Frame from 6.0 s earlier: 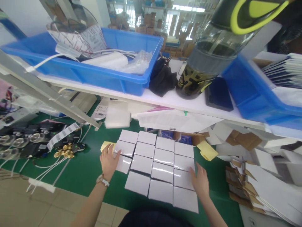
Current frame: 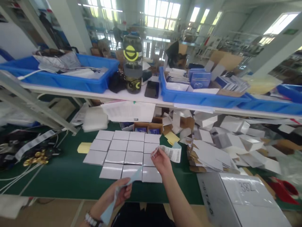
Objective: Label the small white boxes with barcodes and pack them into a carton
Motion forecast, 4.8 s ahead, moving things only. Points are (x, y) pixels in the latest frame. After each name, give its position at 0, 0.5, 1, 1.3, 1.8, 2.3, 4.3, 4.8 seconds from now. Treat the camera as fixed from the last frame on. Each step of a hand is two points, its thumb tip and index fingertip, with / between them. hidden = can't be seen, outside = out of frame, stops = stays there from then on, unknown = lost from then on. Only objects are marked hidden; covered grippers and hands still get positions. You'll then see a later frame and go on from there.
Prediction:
strip of barcode labels: (137, 175) (121, 178) (111, 187) (99, 176) (72, 168) (77, 162) (116, 162) (117, 163)
barcode label: hidden (157, 134) (133, 142) (104, 156) (72, 151) (80, 147) (118, 150) (119, 151)
barcode label: hidden hidden hidden (103, 170) (74, 165) (80, 159) (116, 162) (117, 162)
right hand: (159, 148)/(159, 147) (153, 139)/(154, 137) (128, 150)/(125, 151) (98, 166)/(96, 165) (63, 160)/(64, 157) (75, 148)/(77, 147) (118, 151)/(116, 152) (120, 151)/(119, 152)

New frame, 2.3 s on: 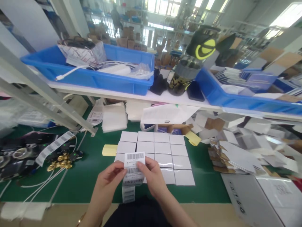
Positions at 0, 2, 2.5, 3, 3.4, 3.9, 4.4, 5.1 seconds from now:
strip of barcode labels: (132, 176) (151, 176) (151, 176) (153, 176) (151, 176) (153, 176) (140, 175) (128, 175)
barcode label: (135, 159) (157, 157) (157, 158) (157, 158) (156, 158) (156, 155) (139, 155) (128, 153)
barcode label: (134, 172) (154, 173) (153, 172) (154, 171) (154, 171) (152, 167) (140, 166) (129, 164)
barcode label: hidden hidden hidden hidden hidden (154, 177) (140, 176) (128, 173)
right hand: (136, 163)/(132, 160) (160, 157)/(155, 158) (160, 157)/(157, 157) (159, 159)/(157, 160) (158, 162)/(156, 159) (157, 156)/(152, 157) (143, 156)/(141, 156) (133, 151)/(134, 153)

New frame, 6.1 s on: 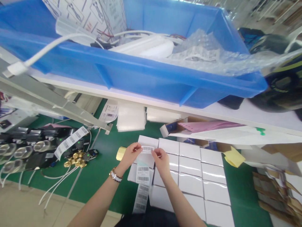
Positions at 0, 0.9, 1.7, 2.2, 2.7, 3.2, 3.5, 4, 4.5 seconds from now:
strip of barcode labels: (143, 186) (143, 186) (143, 186) (143, 186) (142, 193) (142, 188) (143, 185) stops
barcode label: (148, 149) (148, 143) stops
barcode label: (143, 171) (143, 171) (143, 171) (143, 171) (143, 177) (144, 166) (145, 161) (145, 159) (146, 158)
barcode label: (143, 180) (143, 180) (143, 180) (143, 180) (142, 185) (142, 175) (144, 169) (143, 166) (144, 166)
barcode label: hidden hidden hidden hidden hidden (141, 187) (143, 179) (141, 176) (144, 175)
left hand: (142, 148)/(141, 150) (145, 140)/(144, 143) (143, 139)/(141, 135) (135, 145)/(136, 147) (140, 175)/(136, 178) (141, 166)/(140, 169) (142, 160)/(140, 166) (134, 160)/(136, 156) (141, 168)/(144, 158)
right hand: (153, 151)/(154, 152) (153, 143)/(153, 146) (154, 142)/(159, 142) (158, 151)/(158, 154) (145, 179)/(144, 178) (146, 169)/(146, 170) (148, 162)/(146, 165) (148, 160)/(145, 165) (149, 160)/(147, 165)

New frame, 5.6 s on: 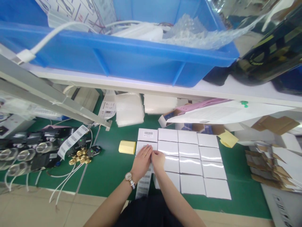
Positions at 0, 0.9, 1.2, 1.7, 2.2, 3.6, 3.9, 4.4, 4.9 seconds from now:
small white box: (142, 163) (142, 163) (142, 163) (142, 163) (142, 163) (146, 164) (147, 166) stops
strip of barcode labels: (145, 181) (144, 182) (144, 181) (146, 184) (147, 186) (155, 201) (160, 204) (167, 196) (170, 198)
barcode label: hidden (145, 177) (145, 175) hidden hidden hidden hidden hidden (178, 203)
left hand: (148, 157)/(153, 148) (143, 166)/(142, 171) (144, 167)/(141, 171) (146, 174)/(150, 167) (148, 174)/(152, 166) (142, 171)/(136, 163) (147, 179)/(155, 165) (173, 199)/(171, 200) (172, 199)/(169, 203)
right hand: (152, 150)/(150, 157) (148, 169)/(148, 167) (149, 167)/(148, 167) (150, 165)/(149, 170) (151, 165)/(149, 170) (165, 202)/(165, 201) (173, 208)/(172, 207) (183, 198)/(175, 187) (183, 195)/(176, 193)

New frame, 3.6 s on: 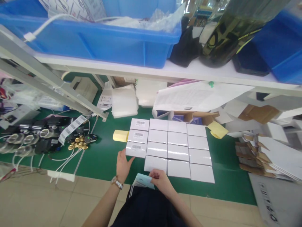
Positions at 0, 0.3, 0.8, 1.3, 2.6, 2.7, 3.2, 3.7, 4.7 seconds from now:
strip of barcode labels: (143, 182) (147, 185) (156, 178) (158, 179) (157, 174) (157, 174) (157, 174) (160, 179) (159, 182)
barcode label: hidden hidden hidden (159, 178) (158, 166) (159, 166) (157, 163) stops
left hand: (132, 156)/(127, 149) (136, 161)/(143, 150) (156, 176)/(155, 179) (154, 175)/(152, 180) (156, 167)/(153, 174) (155, 166)/(153, 171) (147, 169)/(147, 163) (158, 176)/(163, 168) (153, 168)/(154, 161)
right hand: (150, 180)/(149, 179) (156, 185)/(155, 184) (166, 177)/(160, 167) (166, 173)/(159, 171) (161, 169)/(158, 168) (161, 168)/(158, 168) (160, 166)/(158, 170) (160, 167)/(160, 172) (160, 187)/(159, 183)

